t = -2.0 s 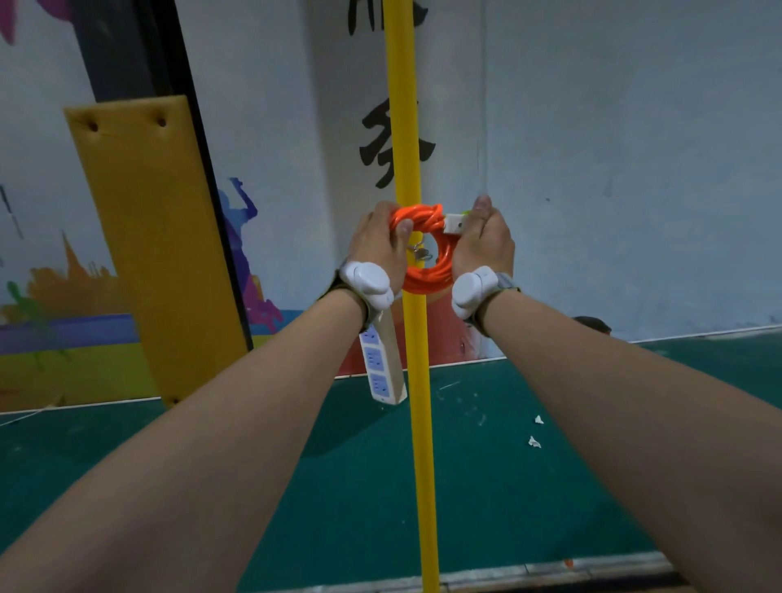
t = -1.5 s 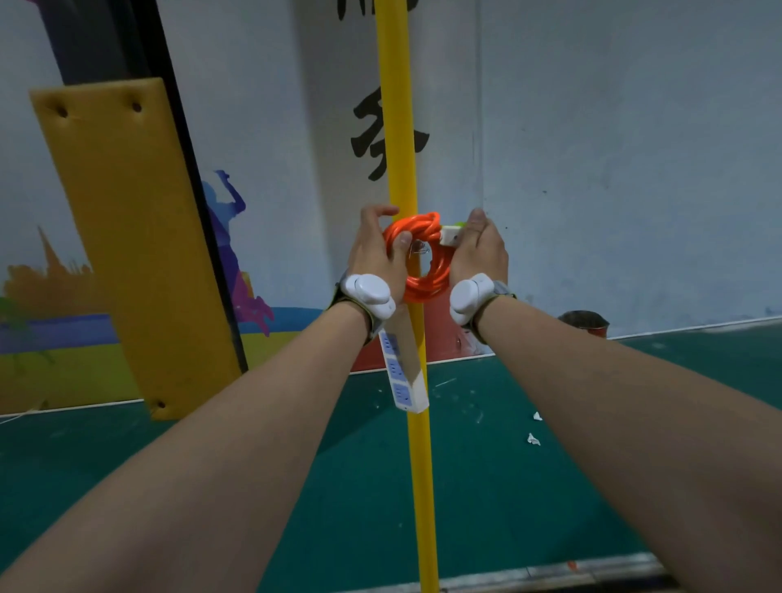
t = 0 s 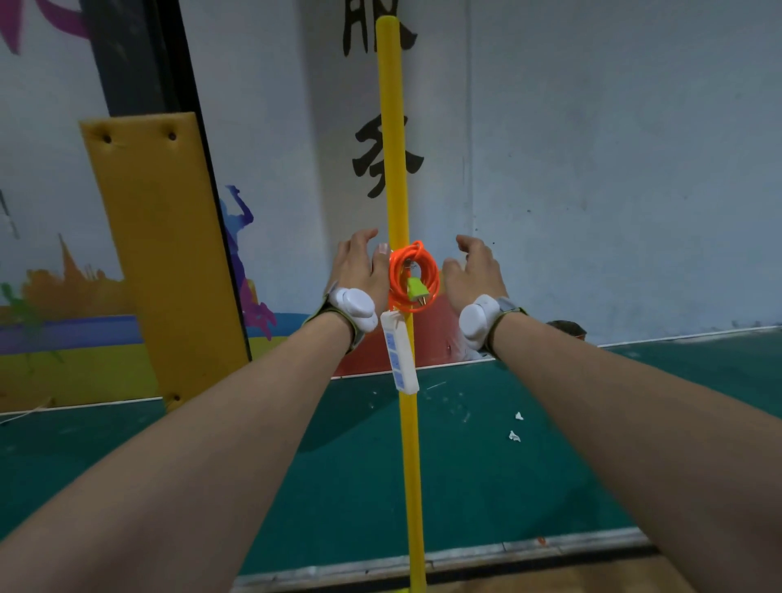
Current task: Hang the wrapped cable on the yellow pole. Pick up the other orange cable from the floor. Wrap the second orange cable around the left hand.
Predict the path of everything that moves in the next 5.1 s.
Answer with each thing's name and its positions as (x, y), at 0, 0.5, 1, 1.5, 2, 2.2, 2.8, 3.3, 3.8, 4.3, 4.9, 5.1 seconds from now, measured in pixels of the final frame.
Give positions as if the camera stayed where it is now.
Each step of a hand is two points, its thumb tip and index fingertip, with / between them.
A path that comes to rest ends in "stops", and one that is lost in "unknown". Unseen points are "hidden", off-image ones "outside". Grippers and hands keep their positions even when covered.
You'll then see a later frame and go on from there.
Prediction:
left hand: (382, 244)/(373, 230) (403, 369)/(392, 323) (443, 535)/(435, 463) outside/(481, 588) outside outside outside outside outside outside outside outside
right hand: (451, 259)/(462, 237) (461, 395)/(464, 331) (482, 566)/(475, 480) outside outside outside outside outside outside outside outside outside

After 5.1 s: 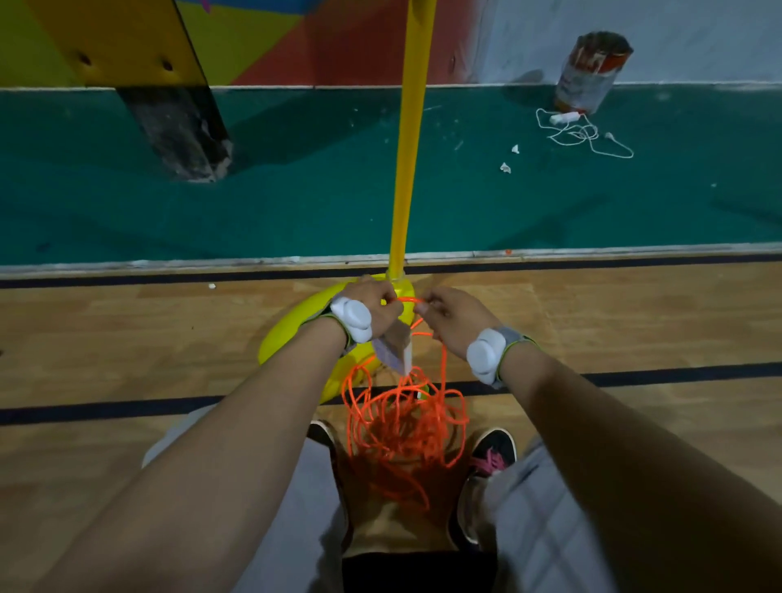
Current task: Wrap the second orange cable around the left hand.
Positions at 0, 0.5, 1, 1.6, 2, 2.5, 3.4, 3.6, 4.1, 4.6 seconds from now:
long tangled orange cable with wide white power strip: (407, 406) (408, 396) (394, 388) (396, 383) (400, 388) (399, 381) (393, 375) (392, 377) (389, 382) (386, 380)
left hand: (403, 300)/(394, 309) (403, 265)/(391, 281) (420, 274)/(397, 299) (382, 214)/(412, 228) (369, 207)/(381, 204) (360, 194)/(330, 198) (394, 215)/(416, 290) (398, 224)/(425, 301) (422, 262)/(391, 309) (396, 212)/(383, 250)
right hand: (418, 303)/(421, 309) (414, 309)/(423, 316) (434, 257)/(429, 259) (413, 307)/(419, 325) (404, 320)/(412, 342) (400, 326)/(421, 348) (398, 275)/(398, 270) (403, 269)/(422, 257) (427, 291)/(408, 276) (390, 311)/(407, 324)

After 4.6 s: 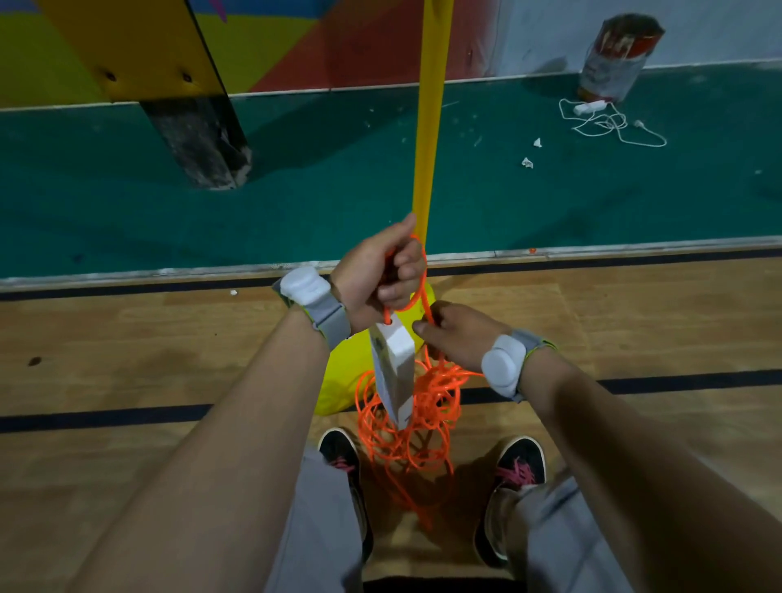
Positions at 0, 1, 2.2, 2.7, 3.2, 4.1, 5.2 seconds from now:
left hand: (415, 220)/(402, 262) (360, 199)/(372, 195) (366, 203)/(334, 202) (420, 221)/(435, 297) (440, 233)/(425, 297) (347, 197)/(365, 212) (352, 192)/(376, 209)
right hand: (409, 322)/(428, 335) (419, 350)/(434, 363) (404, 292)/(449, 310) (429, 260)/(438, 275) (443, 249)/(447, 266) (409, 297)/(424, 344) (420, 332)/(450, 354)

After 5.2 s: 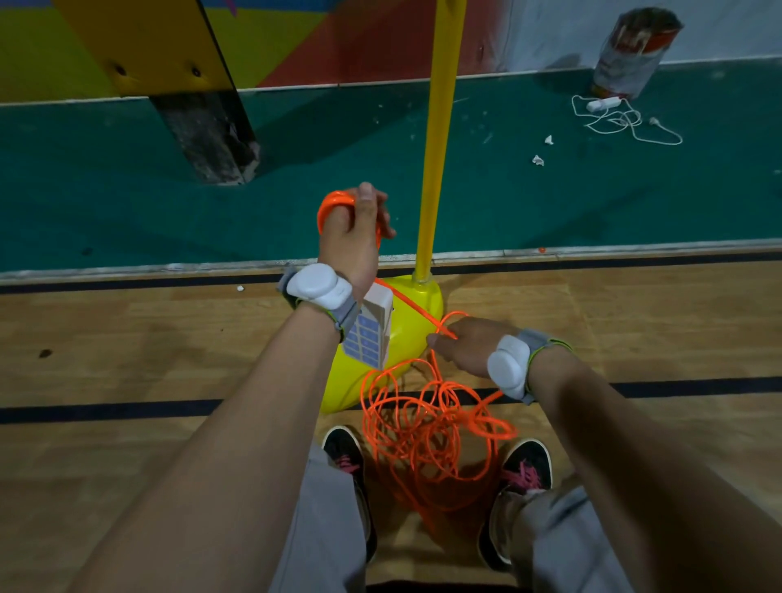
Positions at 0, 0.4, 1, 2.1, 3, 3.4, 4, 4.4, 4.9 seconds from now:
left hand: (361, 189)/(385, 207) (359, 192)/(378, 208) (381, 205)/(394, 245) (435, 221)/(449, 311) (426, 209)/(408, 248) (387, 199)/(384, 233) (351, 199)/(356, 228) (337, 198)/(344, 226) (310, 187)/(328, 222)
right hand: (428, 333)/(458, 356) (429, 324)/(465, 347) (427, 269)/(457, 300) (463, 238)/(469, 257) (425, 286)/(424, 308) (421, 286)/(437, 327) (411, 328)/(430, 332) (414, 329)/(434, 344) (421, 345)/(446, 353)

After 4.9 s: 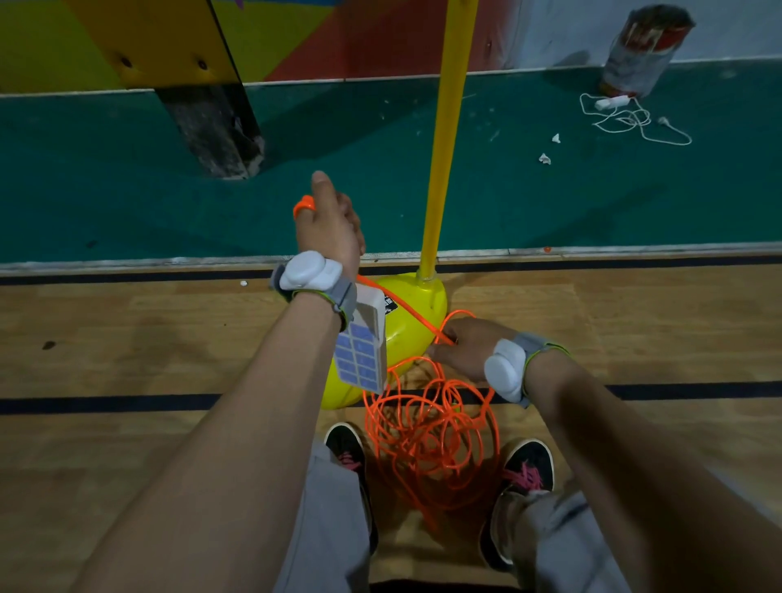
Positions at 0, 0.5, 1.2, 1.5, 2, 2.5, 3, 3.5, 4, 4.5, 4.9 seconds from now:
left hand: (319, 182)/(337, 218) (308, 176)/(343, 214) (385, 190)/(412, 249) (419, 209)/(442, 287) (443, 217)/(460, 304) (470, 244)/(446, 299) (435, 213)/(423, 250) (403, 197)/(408, 232) (389, 195)/(407, 222) (399, 208)/(408, 229) (395, 192)/(412, 237)
right hand: (428, 344)/(452, 352) (427, 268)/(474, 312) (456, 250)/(468, 281) (460, 242)/(467, 271) (465, 231)/(475, 253) (460, 252)/(450, 279) (418, 321)/(424, 333) (411, 303)/(429, 326) (415, 300)/(426, 339) (412, 306)/(437, 339) (428, 313)/(450, 335)

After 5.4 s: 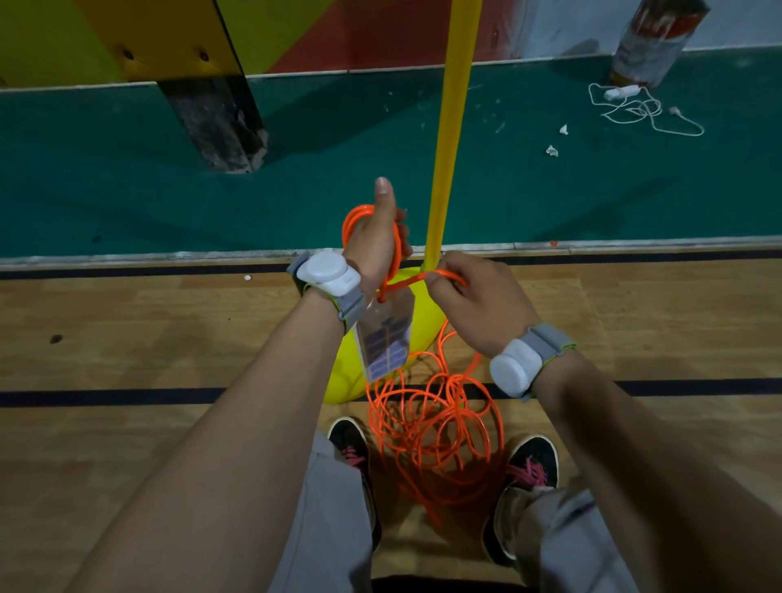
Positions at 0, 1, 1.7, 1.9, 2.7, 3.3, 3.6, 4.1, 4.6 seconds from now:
left hand: (385, 178)/(404, 225) (430, 207)/(439, 290) (464, 235)/(431, 292) (469, 245)/(439, 297) (424, 197)/(426, 234) (388, 191)/(405, 221) (373, 189)/(394, 218) (353, 182)/(385, 215) (350, 174)/(376, 217)
right hand: (430, 274)/(444, 292) (442, 259)/(452, 245) (468, 258)/(470, 250) (472, 262)/(466, 251) (429, 299)/(431, 309) (422, 315)/(434, 337) (419, 311)/(447, 335) (419, 331)/(443, 344) (431, 335)/(458, 346)

